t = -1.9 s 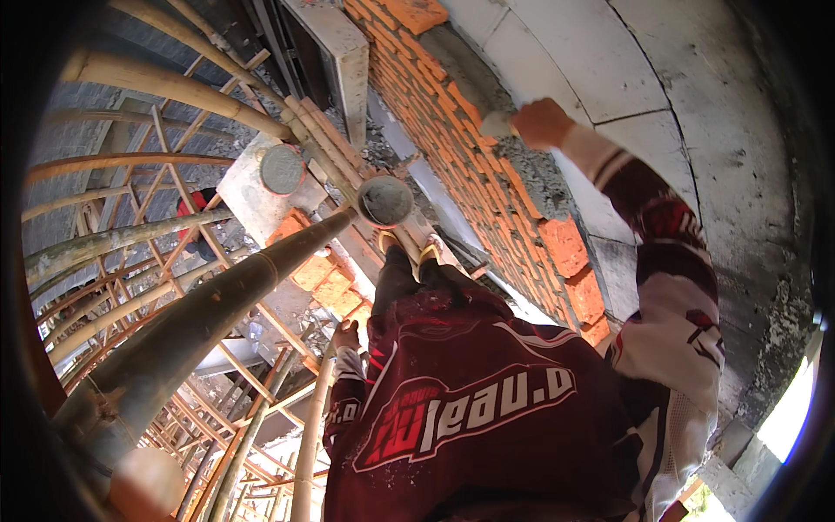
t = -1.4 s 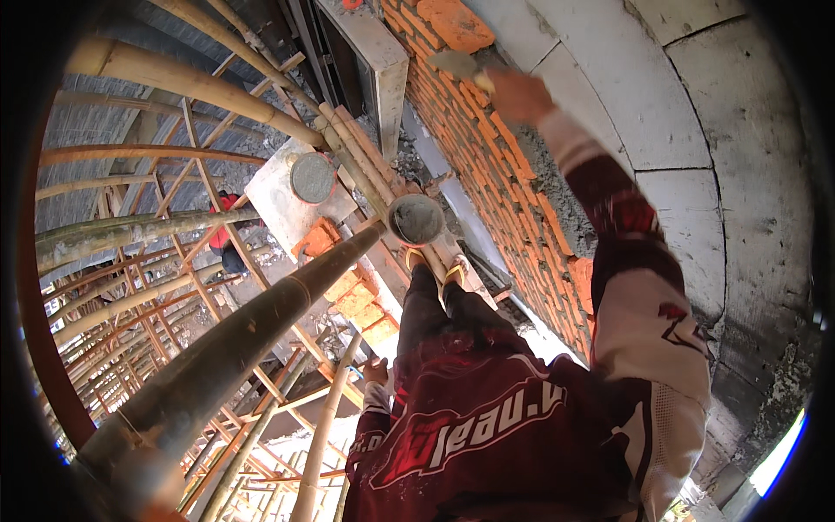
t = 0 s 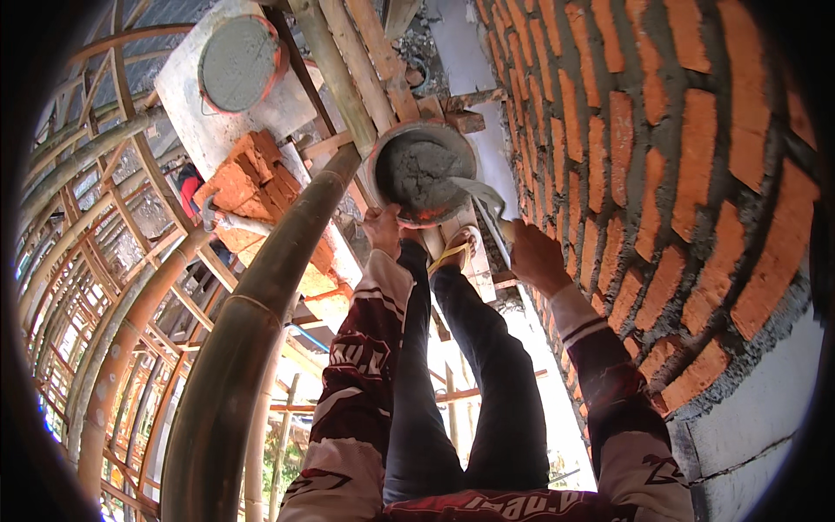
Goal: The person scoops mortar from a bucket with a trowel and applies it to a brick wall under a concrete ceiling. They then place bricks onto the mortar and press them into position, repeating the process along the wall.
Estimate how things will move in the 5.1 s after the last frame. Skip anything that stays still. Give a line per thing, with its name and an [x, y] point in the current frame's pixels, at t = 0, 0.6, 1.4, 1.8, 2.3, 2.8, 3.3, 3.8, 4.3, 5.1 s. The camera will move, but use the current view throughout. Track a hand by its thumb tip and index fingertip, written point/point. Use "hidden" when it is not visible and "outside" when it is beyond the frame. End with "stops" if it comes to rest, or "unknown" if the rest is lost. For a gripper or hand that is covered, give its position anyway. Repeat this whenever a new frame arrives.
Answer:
orange mortar bucket with wire handle: [424, 174] [461, 398] outside outside outside [643, 507] [630, 458] [612, 487] [652, 510] [658, 510]
steel trowel with wooden handle: [488, 209] [495, 369] outside [615, 500] [662, 501] outside [639, 473] [644, 450] [647, 492] [598, 499]
left hand: [397, 203]/[390, 208] [391, 396]/[376, 420] outside outside unknown
right hand: [512, 245]/[517, 229] [508, 382]/[512, 369] outside [602, 513]/[607, 491] outside/[623, 509] outside [620, 490]/[613, 477] [624, 459]/[640, 449] [610, 507]/[617, 490] [591, 510]/[586, 492]

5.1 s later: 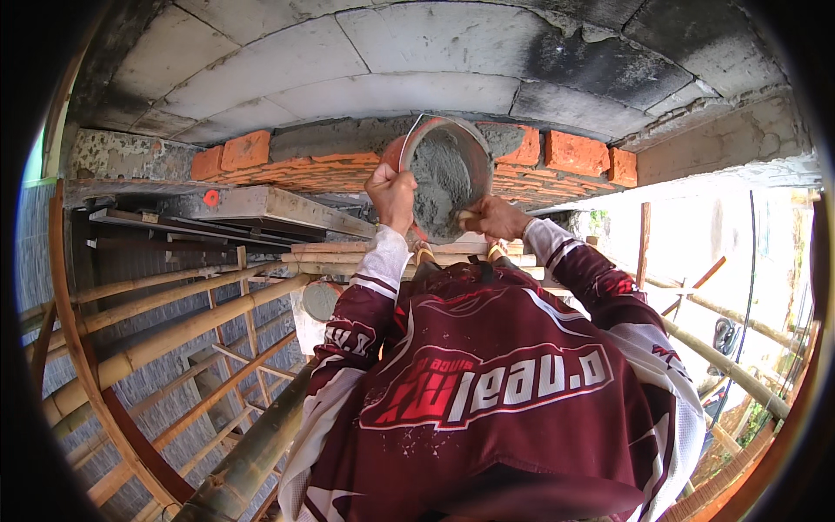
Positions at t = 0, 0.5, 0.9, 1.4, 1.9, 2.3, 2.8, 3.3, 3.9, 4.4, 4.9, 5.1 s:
orange mortar bucket with wire handle: [438, 176] [457, 186] [434, 204] [432, 196] [424, 174] [419, 162] [428, 184] [442, 174] [466, 175] [479, 175] [443, 200] [430, 201]
steel trowel with wooden handle: [458, 217] [495, 197] [558, 148] [466, 176] [457, 183] [457, 148] [447, 210] [459, 214] [486, 208] [500, 207] [581, 166] [607, 159]
left hand: [405, 177]/[397, 186] [416, 198]/[409, 204] [400, 218]/[393, 226] [396, 206]/[389, 211] [386, 186]/[375, 193] [372, 176]/[366, 180] [379, 187]/[370, 194] [400, 172]/[389, 183] [431, 167]/[421, 178] [433, 173]/[421, 181] [398, 206]/[392, 211] [386, 208]/[379, 216]
right hand: [467, 222]/[473, 221] [520, 209]/[518, 213] [572, 165]/[574, 152] [480, 200]/[486, 192] [462, 195]/[466, 187] [474, 183]/[477, 175] [462, 218]/[463, 219] [472, 222]/[475, 229] [494, 216]/[503, 227] [521, 219]/[523, 232] [596, 183]/[596, 184] [616, 175]/[620, 170]

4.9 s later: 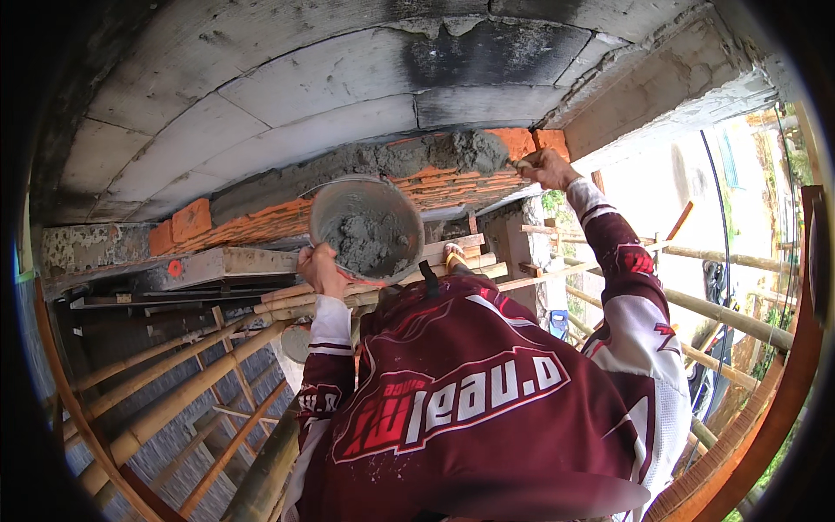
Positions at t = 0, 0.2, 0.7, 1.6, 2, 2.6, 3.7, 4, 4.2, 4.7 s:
orange mortar bucket with wire handle: [367, 231] [355, 235] [363, 220] [355, 198] [361, 198] [363, 189] [369, 229] [343, 253] [338, 258] [362, 214]
steel trowel with wooden handle: [501, 159] [531, 143] [397, 199] [383, 174] [398, 212] [416, 161] [506, 171] [570, 148] [569, 147] [392, 186]
left hand: [326, 248]/[321, 254] [317, 251]/[311, 261] [325, 233]/[317, 245] [317, 201]/[307, 217] [332, 205]/[317, 219] [325, 200]/[312, 216] [331, 236]/[323, 239] [316, 257]/[311, 260] [306, 258]/[303, 267] [322, 233]/[316, 227]
right hand: [520, 173]/[522, 173] [543, 157]/[548, 151] [417, 214]/[420, 205] [395, 204]/[401, 194] [408, 223]/[414, 221] [431, 190]/[436, 182] [527, 189]/[528, 195] [586, 156]/[585, 155] [575, 166]/[574, 149] [399, 224]/[405, 214]

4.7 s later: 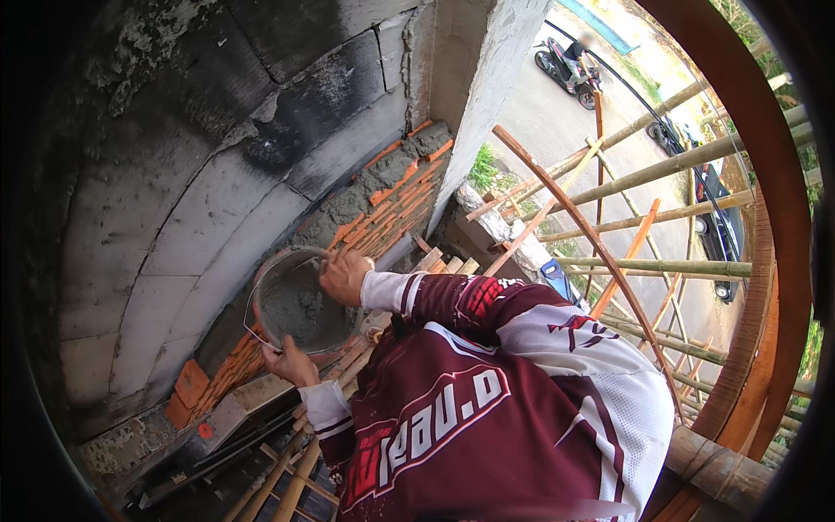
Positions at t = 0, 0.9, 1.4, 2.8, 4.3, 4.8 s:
orange mortar bucket with wire handle: [307, 301] [275, 282] [262, 302] [251, 307] [245, 303] [264, 308]
steel trowel with wooden handle: [313, 265] [298, 279] [270, 263] [264, 288] [284, 254] [299, 314]
left hand: [285, 336]/[278, 333] [256, 313]/[250, 314] [247, 334]/[229, 322] [233, 337]/[216, 325] [238, 333]/[235, 341] [245, 340]/[240, 346]
right hand: [338, 291]/[339, 280] [312, 284]/[304, 271] [305, 281]/[293, 269] [292, 291]/[280, 280] [316, 268]/[314, 255] [312, 311]/[319, 307]

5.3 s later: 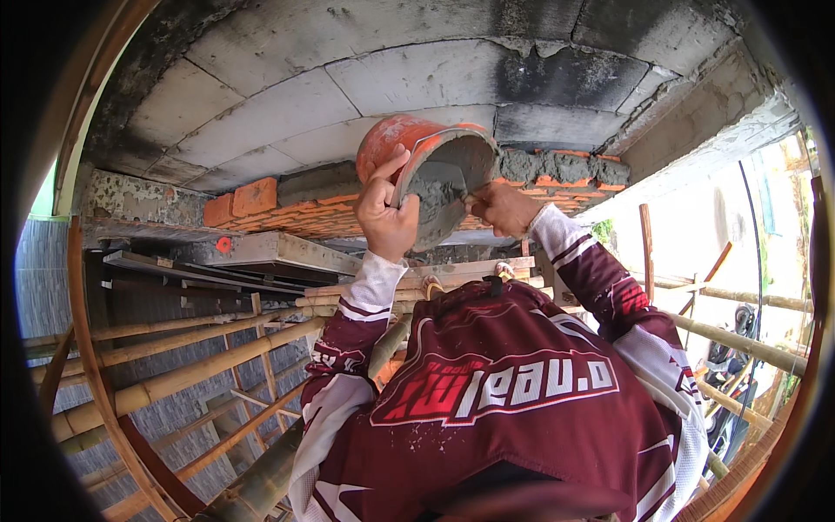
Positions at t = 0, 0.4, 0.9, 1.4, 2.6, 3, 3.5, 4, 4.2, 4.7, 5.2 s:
orange mortar bucket with wire handle: [429, 177] [452, 205] [430, 223] [403, 244] [391, 254] [399, 248] [397, 247] [393, 248] [387, 251] [373, 260] [387, 253]
steel trowel with wooden handle: [459, 197] [452, 239] [542, 215] [618, 174] [623, 179] [603, 181] [570, 179] [524, 177] [479, 175] [485, 170] [507, 171]
left hand: [404, 191]/[391, 200] [406, 206]/[408, 191] [382, 238]/[375, 240] [360, 262]/[351, 265] [354, 278]/[345, 278] [361, 269]/[353, 269] [358, 264]/[348, 266] [353, 265]/[344, 268] [349, 270]/[340, 274] [339, 282]/[330, 284] [347, 270]/[337, 271]
right hand: [465, 210]/[465, 208] [462, 246]/[459, 256] [565, 228]/[558, 234] [625, 186]/[626, 179] [626, 192]/[631, 199] [613, 198]/[609, 209] [574, 200]/[570, 203] [524, 206]/[530, 203] [484, 198]/[491, 202] [493, 187]/[498, 188] [513, 188]/[519, 191]

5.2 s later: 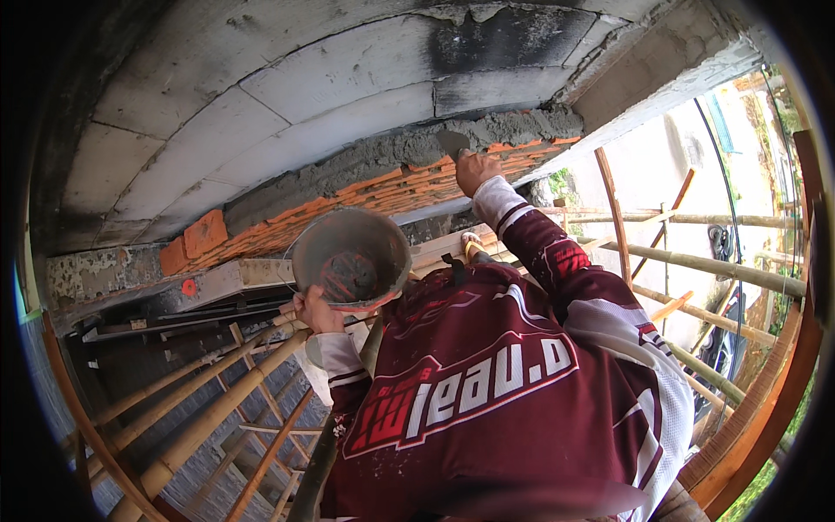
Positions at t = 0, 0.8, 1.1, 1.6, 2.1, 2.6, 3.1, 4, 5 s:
orange mortar bucket with wire handle: [351, 260] [358, 249] [362, 248] [364, 249] [366, 253] [360, 246] [347, 264] [344, 281] [334, 291]
steel trowel with wooden handle: [457, 146] [530, 140] [564, 132] [578, 130] [567, 130] [573, 160] [520, 139] [404, 192] [474, 183]
left hand: [316, 288]/[305, 292] [321, 273]/[312, 276] [323, 274]/[315, 277] [326, 277]/[316, 275] [327, 279]/[320, 280] [321, 273]/[315, 274] [310, 289]/[305, 287] [314, 313]/[302, 308] [309, 311]/[302, 311]
right hand: [466, 163]/[473, 164] [538, 156]/[541, 159] [573, 150]/[573, 154] [585, 143]/[585, 146] [572, 138]/[565, 152] [569, 167]/[561, 176] [517, 134]/[509, 135] [413, 186]/[404, 197] [476, 212]/[480, 201]

